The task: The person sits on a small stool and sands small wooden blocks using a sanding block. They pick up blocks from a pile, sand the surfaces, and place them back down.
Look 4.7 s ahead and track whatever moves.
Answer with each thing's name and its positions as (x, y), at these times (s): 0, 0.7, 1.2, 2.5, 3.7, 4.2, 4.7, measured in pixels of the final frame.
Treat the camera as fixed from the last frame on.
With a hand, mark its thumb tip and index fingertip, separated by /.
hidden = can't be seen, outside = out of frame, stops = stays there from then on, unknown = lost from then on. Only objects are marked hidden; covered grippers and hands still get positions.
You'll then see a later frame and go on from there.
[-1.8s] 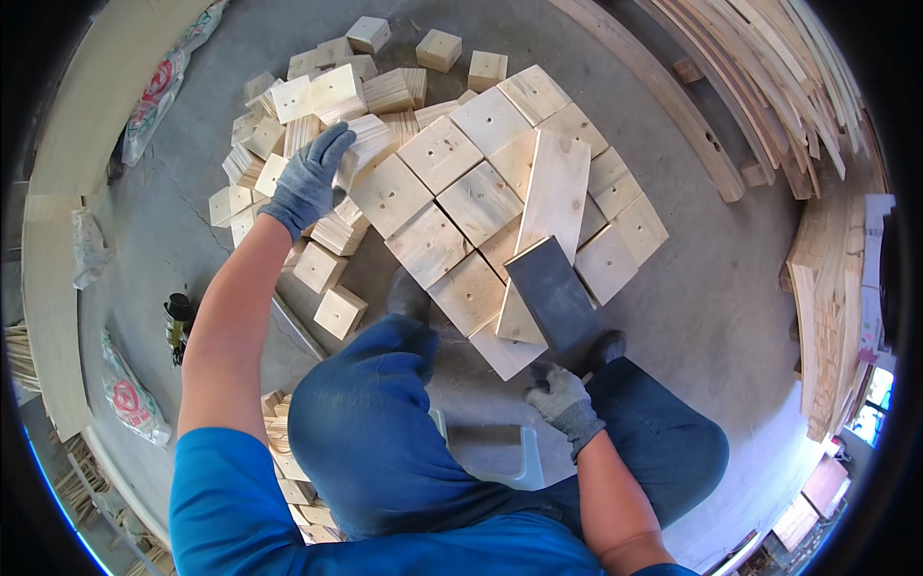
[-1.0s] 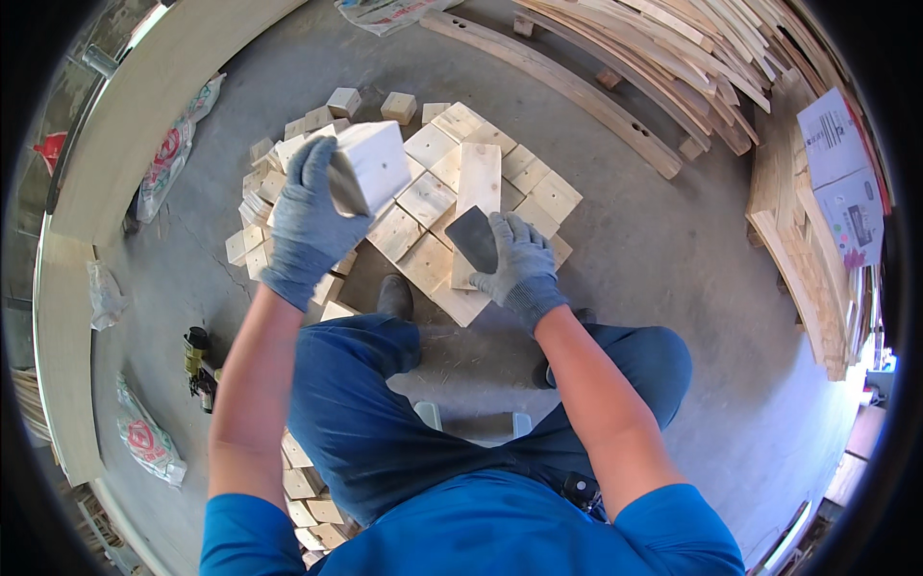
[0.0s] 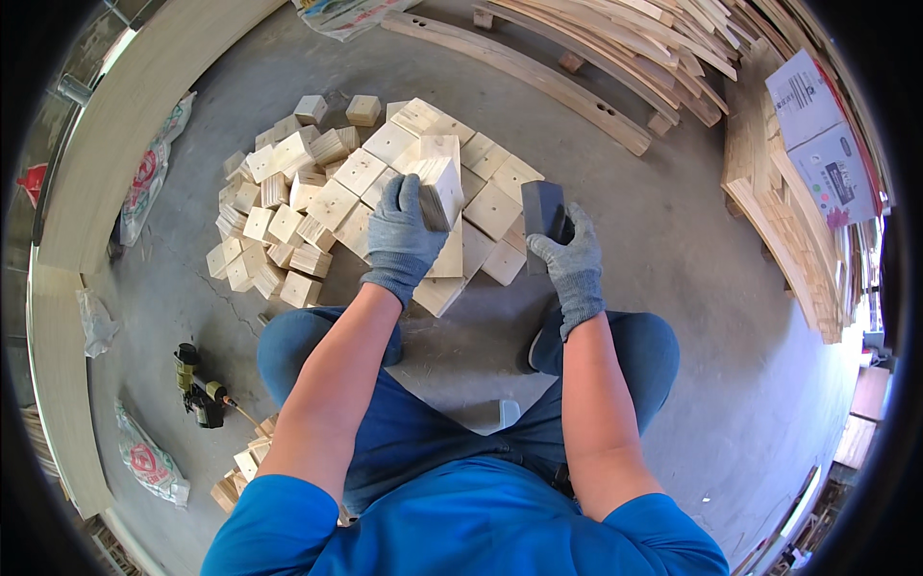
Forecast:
small wooden block: (437, 193) (446, 223) (458, 219) stops
dark gray sanding block: (542, 220) (492, 230) (468, 237) (454, 172) (499, 270) (440, 168) (447, 263)
left hand: (440, 230)/(411, 178) (447, 268)/(407, 200) (460, 260)/(438, 195) (465, 259)/(436, 202) (464, 260)/(440, 204) (465, 260)/(437, 201) (463, 244)/(439, 202)
right hand: (532, 240)/(574, 208) (487, 264)/(514, 213) (472, 273)/(479, 224) (460, 199)/(461, 159) (503, 266)/(512, 241) (449, 195)/(445, 157) (460, 296)/(445, 253)

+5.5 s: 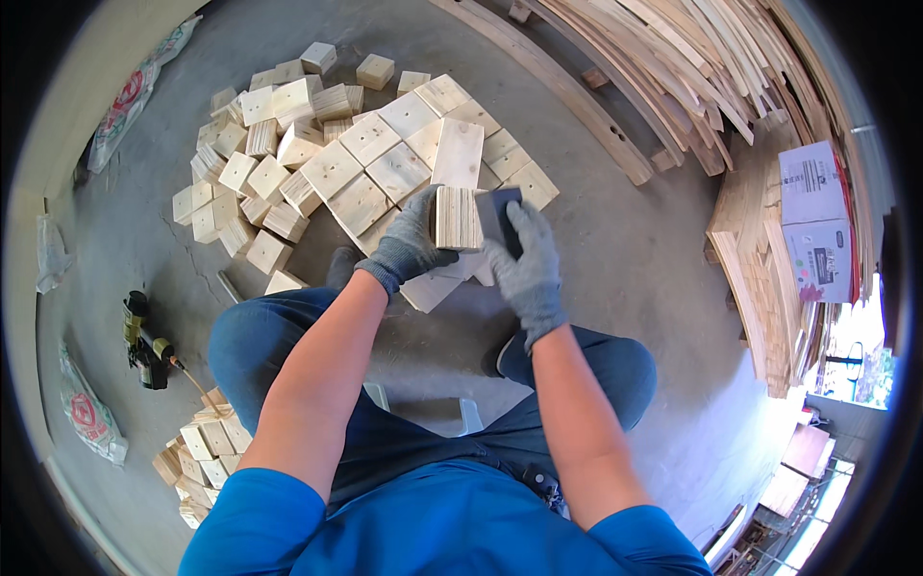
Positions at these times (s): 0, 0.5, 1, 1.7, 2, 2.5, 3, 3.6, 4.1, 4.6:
small wooden block: (459, 219) (465, 212) (458, 235) (452, 234) (444, 234) (446, 231) (458, 232) (459, 230) (451, 234) (459, 223)
dark gray sanding block: (500, 222) (537, 291) (528, 243) (525, 291) (526, 279) (487, 195) (473, 277) (471, 265) (451, 173) (442, 252)
left hand: (459, 259)/(442, 190) (472, 249)/(442, 184) (467, 257)/(441, 212) (453, 228)/(415, 205) (456, 262)/(418, 193) (438, 271)/(431, 189) (455, 272)/(438, 204) (460, 272)/(437, 203) (464, 274)/(435, 201) (460, 265)/(443, 204)
right hand: (486, 254)/(514, 215) (515, 308)/(549, 278) (501, 274)/(538, 231) (507, 314)/(537, 283) (511, 294)/(540, 265) (477, 224)/(500, 184) (467, 309)/(477, 264) (463, 298)/(475, 252) (448, 207)/(459, 166) (443, 285)/(447, 237)

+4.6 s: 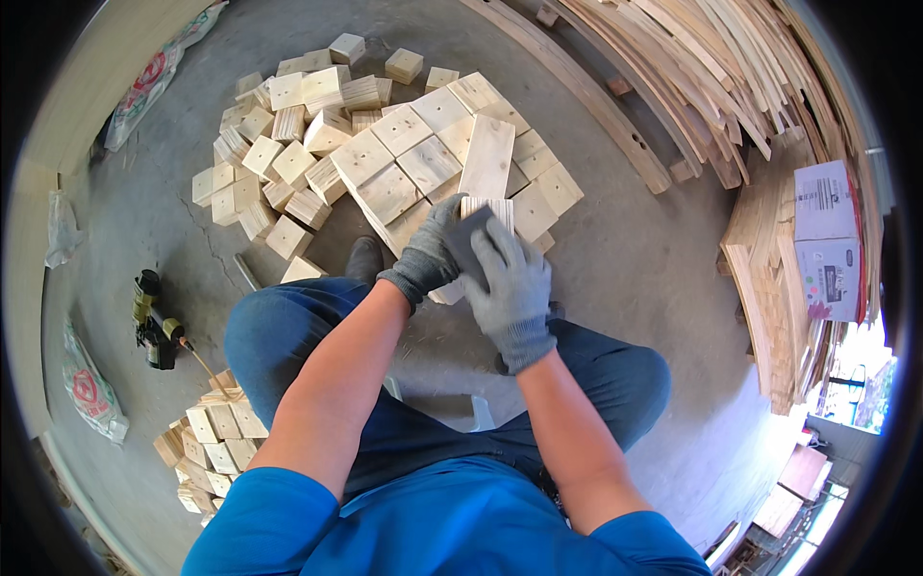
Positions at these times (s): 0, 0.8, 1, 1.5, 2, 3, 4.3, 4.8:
small wooden block: (487, 219) (485, 226) (478, 230) (485, 223) (476, 229) (482, 228) (472, 207) (466, 216)
dark gray sanding block: (473, 245) (472, 226) (483, 169) (494, 262) (505, 212) (529, 243) (553, 276) (488, 202)
left hand: (486, 260)/(473, 199) (489, 262)/(474, 199) (487, 268)/(468, 197) (486, 264)/(465, 199) (480, 267)/(463, 200) (480, 264)/(464, 198) (469, 241)/(432, 181) (472, 250)/(454, 180)
right hand: (471, 278)/(479, 230) (470, 257)/(480, 215) (477, 201)/(489, 164) (491, 294)/(501, 250) (497, 245)/(512, 204) (515, 262)/(543, 233) (543, 284)/(566, 263) (487, 235)/(499, 194)

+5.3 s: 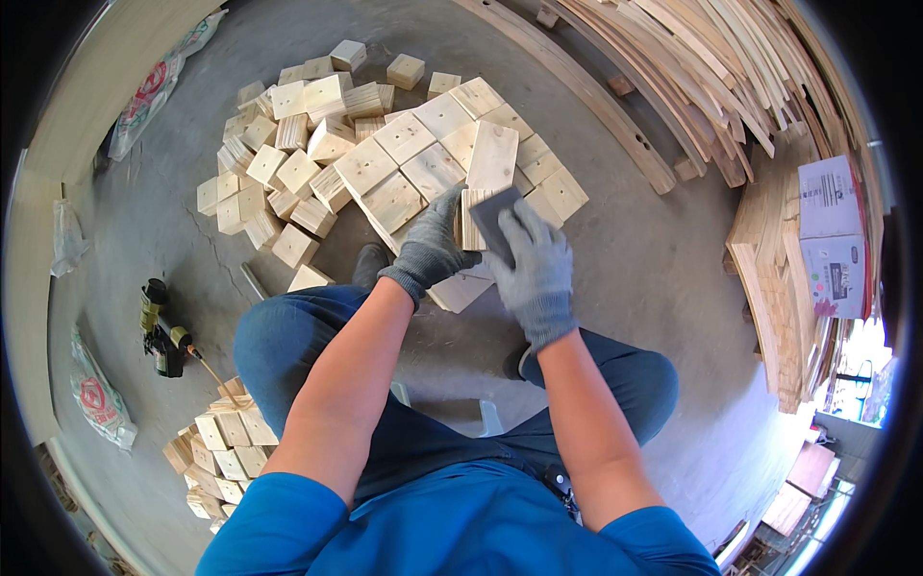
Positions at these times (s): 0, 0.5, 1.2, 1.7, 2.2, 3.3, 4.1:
dark gray sanding block: (499, 223) (490, 170) (484, 198) (494, 263) (501, 166) (481, 193) (559, 306)
left hand: (481, 258)/(464, 189) (480, 255)/(460, 189) (482, 254)/(462, 187) (490, 254)/(470, 189) (478, 257)/(462, 190) (484, 256)/(463, 188) (491, 241)/(471, 210)
right hand: (494, 258)/(505, 214) (487, 205)/(494, 163) (481, 232)/(488, 190) (491, 296)/(498, 252) (495, 198)/(506, 161) (479, 228)/(485, 188) (543, 332)/(570, 299)

